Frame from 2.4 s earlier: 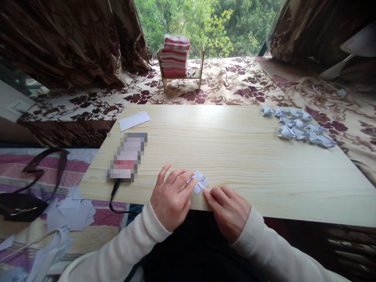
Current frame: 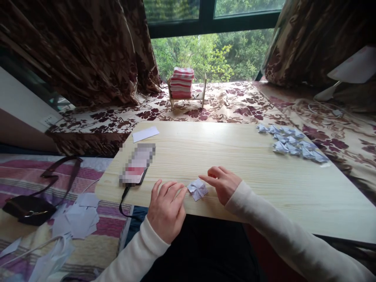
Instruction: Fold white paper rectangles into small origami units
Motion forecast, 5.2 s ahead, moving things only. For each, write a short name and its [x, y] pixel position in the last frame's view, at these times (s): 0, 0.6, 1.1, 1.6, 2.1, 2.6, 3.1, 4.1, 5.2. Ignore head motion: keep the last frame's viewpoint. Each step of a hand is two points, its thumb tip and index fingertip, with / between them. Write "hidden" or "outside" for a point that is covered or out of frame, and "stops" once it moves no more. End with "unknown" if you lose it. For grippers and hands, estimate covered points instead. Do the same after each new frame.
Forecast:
small folded white paper: [197, 189] [195, 187] [194, 188] [194, 187] [194, 189] [195, 191] [203, 211] [205, 214] [212, 198]
left hand: [184, 200]/[192, 189] [196, 201]/[199, 190] [195, 201]/[198, 189] [197, 198]/[199, 186] [193, 202]/[197, 189] [193, 187]/[188, 188] [199, 208]/[197, 206] [197, 214]/[197, 217] [209, 198]/[211, 202]
right hand: [213, 184]/[198, 178] [214, 186]/[200, 181] [207, 191]/[197, 187] [206, 190]/[198, 186] [208, 176]/[195, 170] [199, 188]/[198, 183] [207, 205]/[206, 197] [206, 206]/[209, 209] [217, 200]/[213, 198]

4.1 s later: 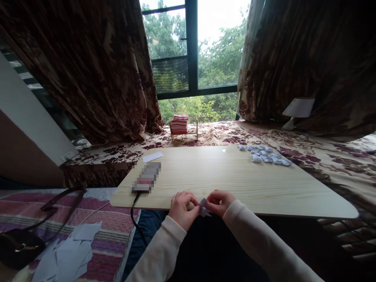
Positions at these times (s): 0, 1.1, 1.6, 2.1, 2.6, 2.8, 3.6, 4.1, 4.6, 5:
small folded white paper: [204, 208] [207, 190] [207, 195] stops
left hand: [197, 205]/[197, 206] [205, 189]/[206, 194] [203, 201]/[206, 200] [204, 204]/[206, 202] [204, 202]/[206, 204] [204, 201]/[205, 203] [204, 202]/[205, 204] [205, 207]/[208, 204] [206, 214]/[209, 205] [206, 211]/[208, 205]
right hand: [205, 203]/[207, 206] [211, 192]/[208, 191] [213, 204]/[209, 202] [211, 202]/[209, 205] [210, 200]/[210, 204] [209, 200]/[210, 203] [209, 199]/[211, 201] [209, 200]/[211, 202] [216, 205]/[208, 200] [215, 212]/[205, 204]

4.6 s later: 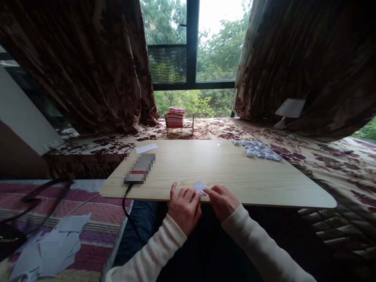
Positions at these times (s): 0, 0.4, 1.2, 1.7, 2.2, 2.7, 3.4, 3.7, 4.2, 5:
left hand: [200, 204]/[203, 196] [200, 202]/[202, 196] [197, 204]/[201, 196] [199, 201]/[202, 197] [200, 201]/[202, 194] [201, 201]/[204, 196] [198, 200]/[202, 194] [191, 206]/[195, 190] [208, 221]/[203, 200] [207, 213]/[206, 195]
right hand: [210, 196]/[202, 192] [209, 203]/[199, 196] [204, 198]/[199, 194] [204, 199]/[200, 195] [205, 200]/[202, 196] [205, 201]/[203, 198] [206, 201]/[200, 196] [219, 194]/[213, 188] [208, 189]/[210, 190] [209, 189]/[210, 191]

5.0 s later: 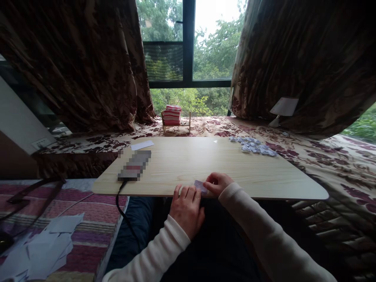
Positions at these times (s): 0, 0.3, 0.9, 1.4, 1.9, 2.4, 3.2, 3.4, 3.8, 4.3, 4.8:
small folded white paper: [200, 186] [201, 188] [199, 187] [198, 190] [197, 190] [196, 191] [197, 191] [198, 191] [199, 191] [201, 191] [193, 193]
left hand: [203, 207]/[201, 189] [204, 207]/[202, 188] [203, 207]/[203, 188] [200, 199]/[199, 185] [198, 198]/[197, 186] [196, 198]/[197, 185] [197, 200]/[199, 184] [197, 199]/[199, 183] [198, 199]/[198, 184] [199, 198]/[198, 183] [195, 200]/[192, 188]
right hand: [204, 184]/[206, 186] [204, 186]/[201, 183] [203, 188]/[199, 185] [204, 188]/[198, 186] [204, 188]/[197, 186] [202, 191]/[199, 191] [204, 191]/[200, 191] [206, 193]/[200, 193] [213, 197]/[202, 192] [216, 197]/[208, 194] [199, 194]/[196, 195]

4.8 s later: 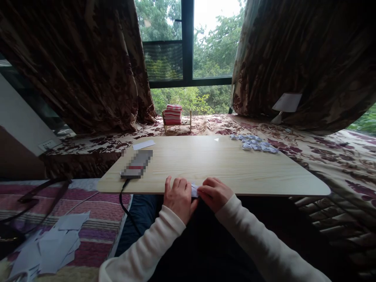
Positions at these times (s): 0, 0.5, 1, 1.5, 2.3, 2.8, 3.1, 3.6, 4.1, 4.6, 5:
small folded white paper: [194, 190] [198, 189] [199, 190] [199, 187] [198, 188] [197, 187] [198, 188] [197, 188] [195, 186] [201, 185] [201, 185]
left hand: [197, 197]/[193, 186] [200, 193]/[193, 191] [198, 194]/[198, 188] [197, 195]/[199, 190] [195, 193]/[198, 191] [195, 192]/[198, 190] [195, 193]/[198, 190] [193, 194]/[198, 189] [195, 196]/[201, 189] stops
right hand: [200, 192]/[197, 192] [206, 188]/[197, 184] [205, 193]/[201, 190] [204, 191]/[203, 194] [202, 185]/[203, 188] [201, 188]/[202, 191] [201, 187]/[202, 190] [201, 186]/[202, 187] [200, 184]/[202, 184] [203, 184]/[205, 186] [206, 182]/[207, 183]

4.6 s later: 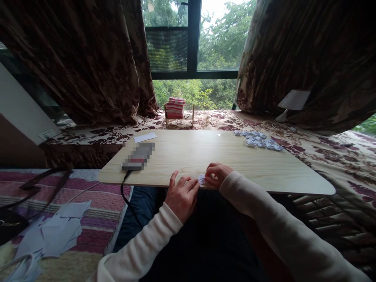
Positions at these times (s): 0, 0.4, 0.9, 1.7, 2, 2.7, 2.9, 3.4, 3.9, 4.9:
left hand: [198, 191]/[204, 183] [198, 190]/[203, 184] [193, 187]/[200, 183] [200, 197]/[204, 185] [205, 197]/[205, 185] [206, 195]/[207, 186] [205, 197]/[208, 186] [205, 193]/[205, 183] [205, 188]/[208, 180] [201, 186]/[203, 184]
right hand: [205, 179]/[206, 181] [208, 176]/[208, 177] [211, 186]/[201, 184] [211, 183]/[206, 176] [207, 186]/[205, 180] [210, 184]/[207, 181] [209, 185]/[205, 180] [209, 185]/[206, 181] [210, 181]/[210, 178] [205, 183]/[206, 185]

